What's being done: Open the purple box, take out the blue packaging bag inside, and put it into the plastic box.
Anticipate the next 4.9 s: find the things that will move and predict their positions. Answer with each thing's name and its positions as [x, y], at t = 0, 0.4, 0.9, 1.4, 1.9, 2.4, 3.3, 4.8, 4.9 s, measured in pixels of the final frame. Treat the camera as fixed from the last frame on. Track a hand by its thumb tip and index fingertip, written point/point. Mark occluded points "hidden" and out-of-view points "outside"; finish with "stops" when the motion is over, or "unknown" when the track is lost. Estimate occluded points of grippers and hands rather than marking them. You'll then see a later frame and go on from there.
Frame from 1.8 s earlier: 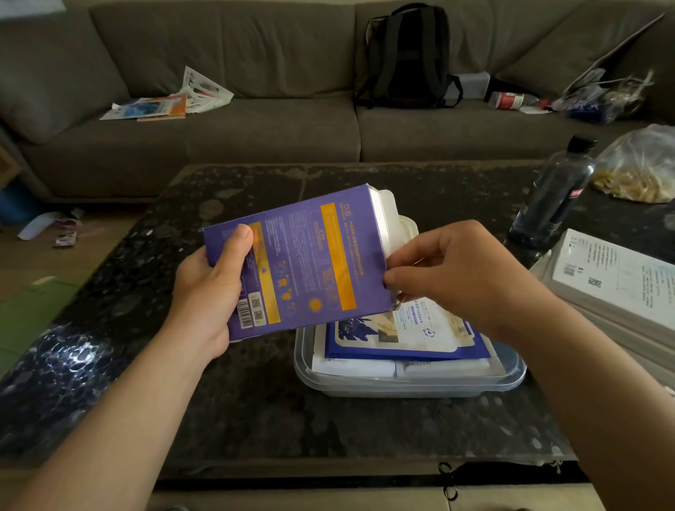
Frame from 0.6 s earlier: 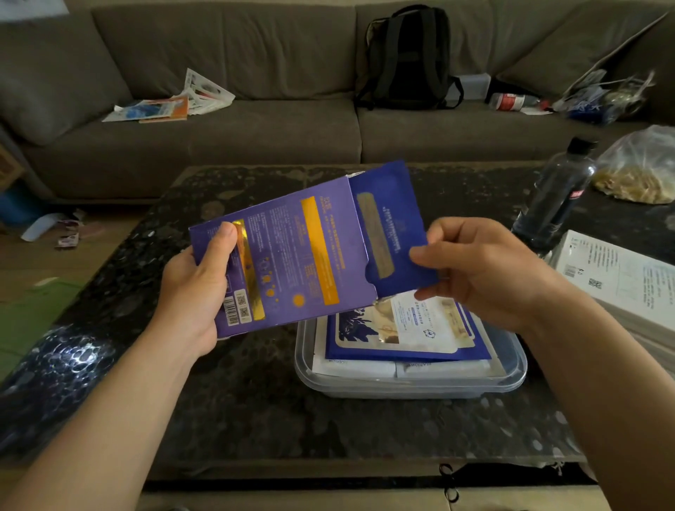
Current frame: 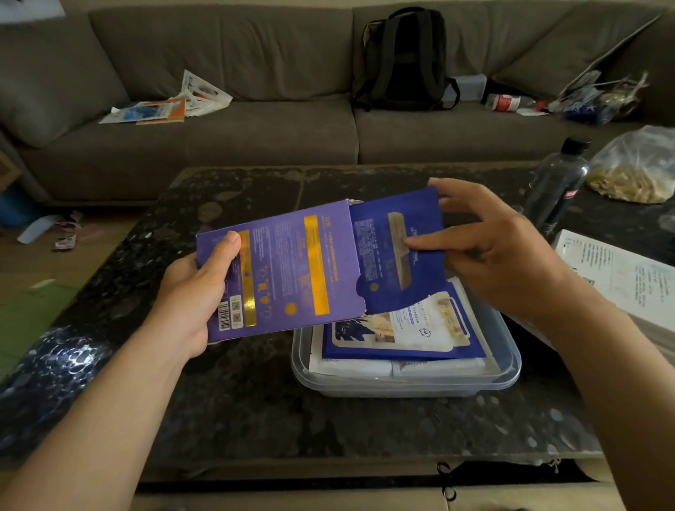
purple cardboard box: [281, 271] [262, 263] [237, 251] [246, 246] [259, 246] [271, 247] [272, 251] [289, 260] [289, 260]
blue packaging bag: [388, 251] [414, 220] [434, 237] [394, 315] [397, 320] stops
left hand: [236, 231]/[244, 248] [214, 228]/[224, 248] [188, 223]/[194, 244] [194, 218]/[200, 241] [206, 220]/[213, 240] [219, 218]/[224, 239] [218, 222]/[223, 243] [235, 226]/[245, 239] [236, 225]/[244, 239]
right hand: [428, 255]/[406, 238] [477, 208]/[469, 208] [485, 200]/[469, 203] [434, 293]/[444, 297] [352, 334]/[352, 289] [354, 329]/[351, 282] [341, 333]/[335, 286] [377, 266]/[372, 268] [374, 271]/[370, 273]

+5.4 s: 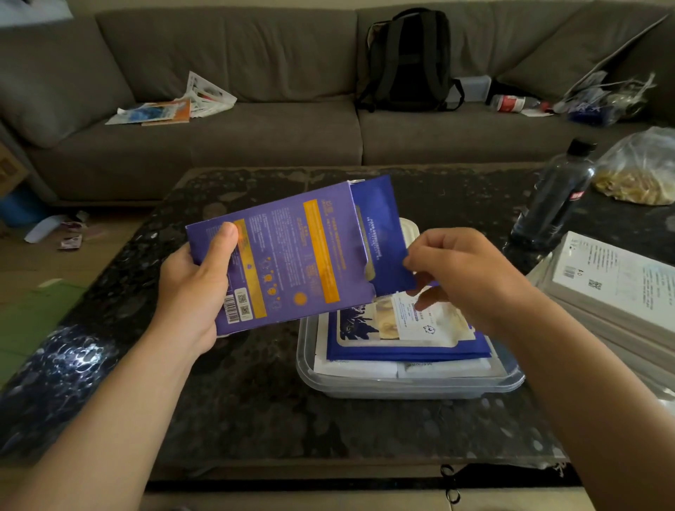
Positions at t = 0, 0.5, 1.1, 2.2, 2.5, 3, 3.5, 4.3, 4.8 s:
purple cardboard box: [283, 259] [282, 271] [264, 268] [251, 247] [266, 252] [290, 255] [304, 254] [327, 263] [471, 218]
blue packaging bag: [381, 236] [384, 257] [402, 228] [402, 312] [403, 319] stops
left hand: [231, 223]/[238, 237] [237, 232]/[245, 250] [220, 229]/[224, 248] [200, 218]/[203, 240] [219, 221]/[221, 241] [244, 227]/[247, 242] [253, 225]/[261, 240] [280, 229]/[292, 242] [409, 214]/[418, 210]
right hand: [400, 255]/[395, 267] [400, 285]/[370, 242] [460, 221]/[451, 212] [449, 302]/[462, 279] [364, 304]/[372, 281] [356, 313]/[355, 286] [384, 290]/[382, 297] [416, 255]/[401, 244] [587, 220]/[582, 218]

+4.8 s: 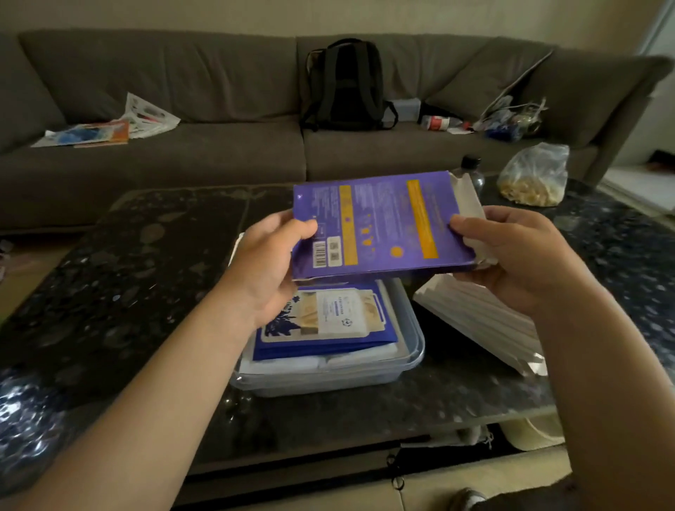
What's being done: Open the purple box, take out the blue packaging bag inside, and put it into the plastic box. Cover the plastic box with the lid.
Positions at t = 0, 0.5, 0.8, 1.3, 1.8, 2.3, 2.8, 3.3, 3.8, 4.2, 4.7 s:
purple cardboard box: [382, 224] [519, 252] [516, 268] stops
white plastic lid: [238, 249] [238, 249] [238, 249] [238, 249] [283, 249] [287, 249] [284, 203] [310, 283] [318, 322] [314, 328] [311, 327]
left hand: [312, 224]/[322, 219] [475, 242]/[496, 225] [482, 254]/[492, 232] [383, 229]/[372, 206] [239, 246]/[226, 236] [238, 271]/[238, 269] [236, 245]/[233, 230] [224, 253]/[241, 250] [236, 302]/[248, 285] [254, 302]/[256, 269] [324, 325]/[301, 280]
right hand: [448, 220]/[447, 219] [605, 282]/[613, 287] [604, 297]/[612, 300] [518, 235]/[536, 246] [342, 250]/[346, 253] [338, 248]/[346, 257] [363, 221]/[371, 204] [384, 218]/[383, 241] [389, 286]/[390, 295] [370, 292]/[382, 273] [332, 314]/[345, 272]

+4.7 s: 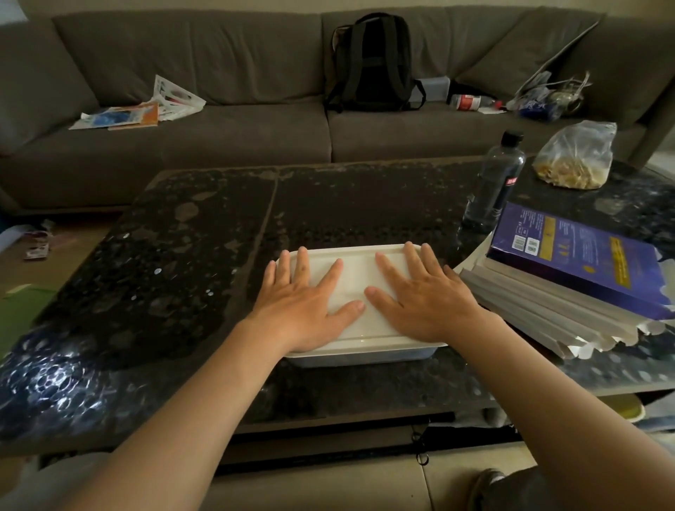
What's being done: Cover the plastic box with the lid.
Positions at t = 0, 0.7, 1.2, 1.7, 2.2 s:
left hand: [361, 300]/[337, 257] [361, 288]/[349, 248] [366, 299]/[341, 251] [373, 342]/[335, 272] [379, 334]/[344, 266]
right hand: [369, 290]/[381, 250] [365, 277]/[371, 242] [377, 276]/[392, 239] [380, 307]/[402, 257] [371, 303]/[373, 256]

